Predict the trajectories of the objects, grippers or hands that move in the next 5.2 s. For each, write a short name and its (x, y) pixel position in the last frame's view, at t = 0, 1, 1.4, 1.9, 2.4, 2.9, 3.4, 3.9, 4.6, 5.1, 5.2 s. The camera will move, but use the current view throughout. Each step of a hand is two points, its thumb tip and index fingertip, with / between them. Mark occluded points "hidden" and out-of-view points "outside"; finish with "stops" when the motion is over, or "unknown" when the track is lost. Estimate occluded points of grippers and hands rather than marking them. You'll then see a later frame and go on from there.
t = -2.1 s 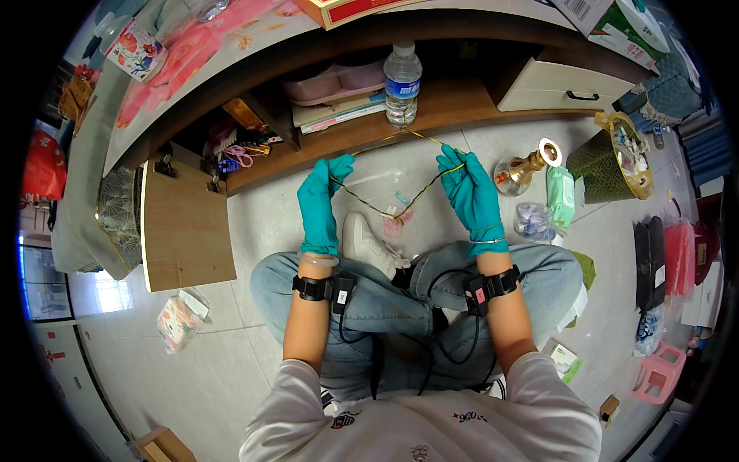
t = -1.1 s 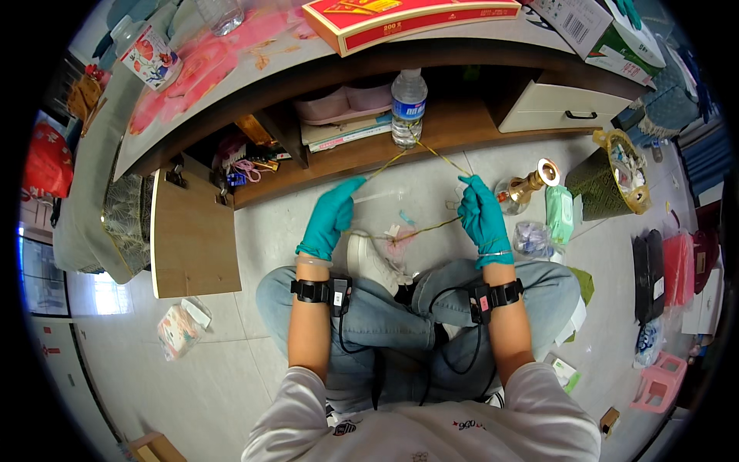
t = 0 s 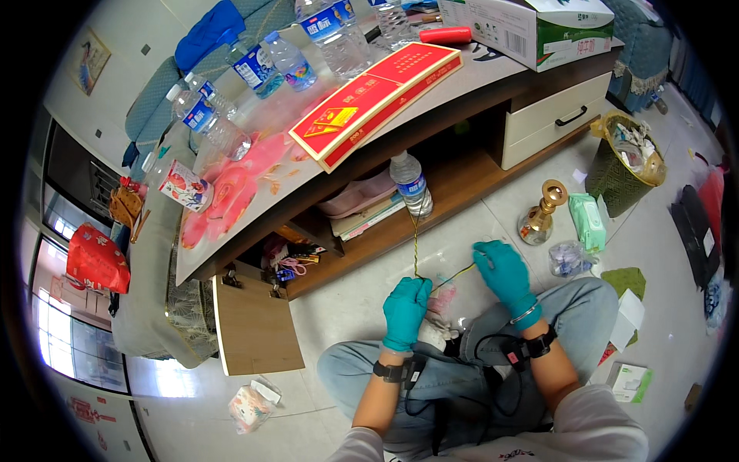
yellow and dark twisted cord: (416, 256) (423, 233) (425, 241) (430, 255) (429, 241) (430, 245) (419, 255) (435, 254) (426, 238) (420, 256) (426, 257)
left hand: (427, 285)/(426, 285) (386, 263)/(397, 256) (419, 281)/(435, 288) (442, 288)/(439, 288) (402, 271)/(417, 277) (427, 280)/(441, 280) (425, 282)/(433, 283) (443, 288)/(439, 286) (428, 286)/(442, 288) (428, 284)/(431, 282) (435, 290)/(435, 284)
right hand: (475, 258)/(482, 254) (473, 245)/(467, 258) (454, 282)/(450, 288) (447, 272)/(441, 272) (464, 260)/(455, 262) (457, 271)/(449, 270) (451, 278)/(443, 279) (450, 265)/(443, 268) (463, 256)/(454, 263) (455, 262)/(447, 265) (446, 266)/(440, 269)

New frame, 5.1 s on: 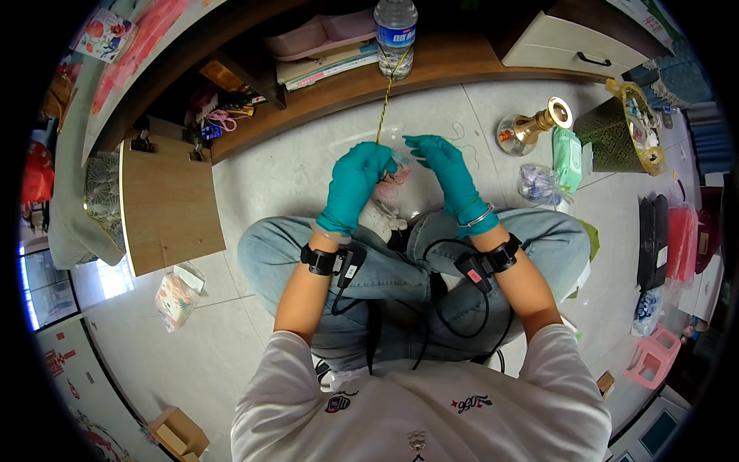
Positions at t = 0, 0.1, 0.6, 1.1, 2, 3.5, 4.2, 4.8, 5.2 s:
yellow and dark twisted cord: (382, 122) (391, 126) (398, 105) (398, 101) (394, 122) (395, 122) (406, 103) (396, 120) (389, 122)
left hand: (386, 159)/(389, 157) (393, 168)/(394, 161) (360, 135)/(369, 156) (374, 149)/(389, 158) (401, 171)/(397, 169) (398, 166)/(400, 170) (347, 132)/(357, 145) (388, 153)/(404, 159) (395, 168)/(392, 166)
right hand: (425, 141)/(414, 142) (414, 142)/(404, 144) (445, 127)/(430, 129) (444, 129)/(431, 130) (404, 152)/(397, 150) (407, 148)/(396, 146) (448, 127)/(433, 128) (403, 160)/(393, 163) (412, 147)/(401, 147)

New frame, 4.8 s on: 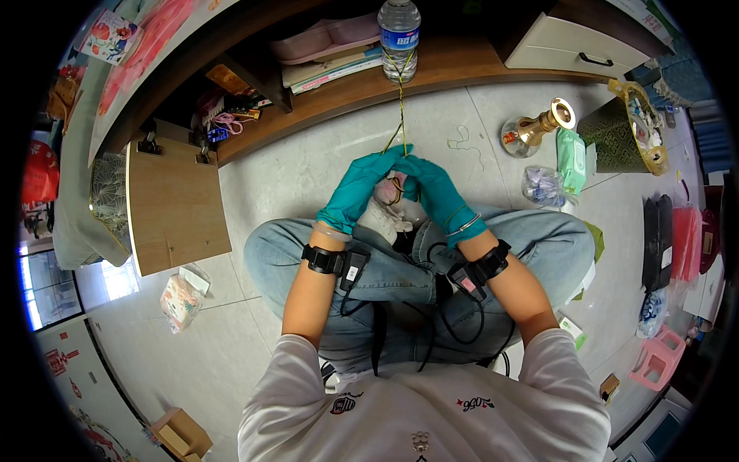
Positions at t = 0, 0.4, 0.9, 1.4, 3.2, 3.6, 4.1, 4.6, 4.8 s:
left hand: (394, 155)/(410, 161) (401, 170)/(398, 168) (377, 145)/(381, 164) (364, 139)/(374, 138) (397, 166)/(396, 165) (406, 171)/(401, 169) (339, 140)/(352, 151) (396, 158)/(411, 159) (389, 155)/(404, 161)
right hand: (409, 162)/(399, 165) (418, 149)/(407, 149) (450, 130)/(439, 132) (456, 125)/(439, 128) (415, 151)/(405, 148) (410, 155)/(401, 152) (449, 129)/(439, 135) (445, 136)/(436, 138) (435, 142)/(427, 144)

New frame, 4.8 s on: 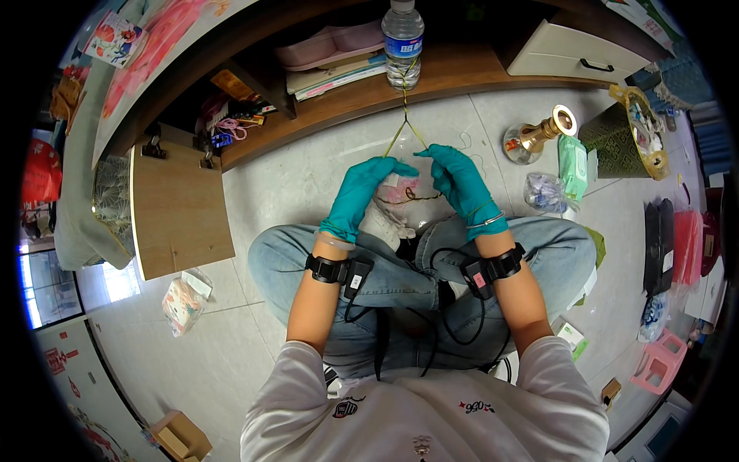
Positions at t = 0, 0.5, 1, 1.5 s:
yellow and dark twisted cord: (406, 121) (392, 129) (394, 129) (403, 128)
left hand: (392, 163)/(407, 168) (392, 168)/(392, 166) (404, 174)/(401, 172) (410, 179)/(406, 175)
right hand: (437, 149)/(429, 152) (420, 160)/(410, 152) (432, 147)/(422, 146) (418, 154)/(408, 154)

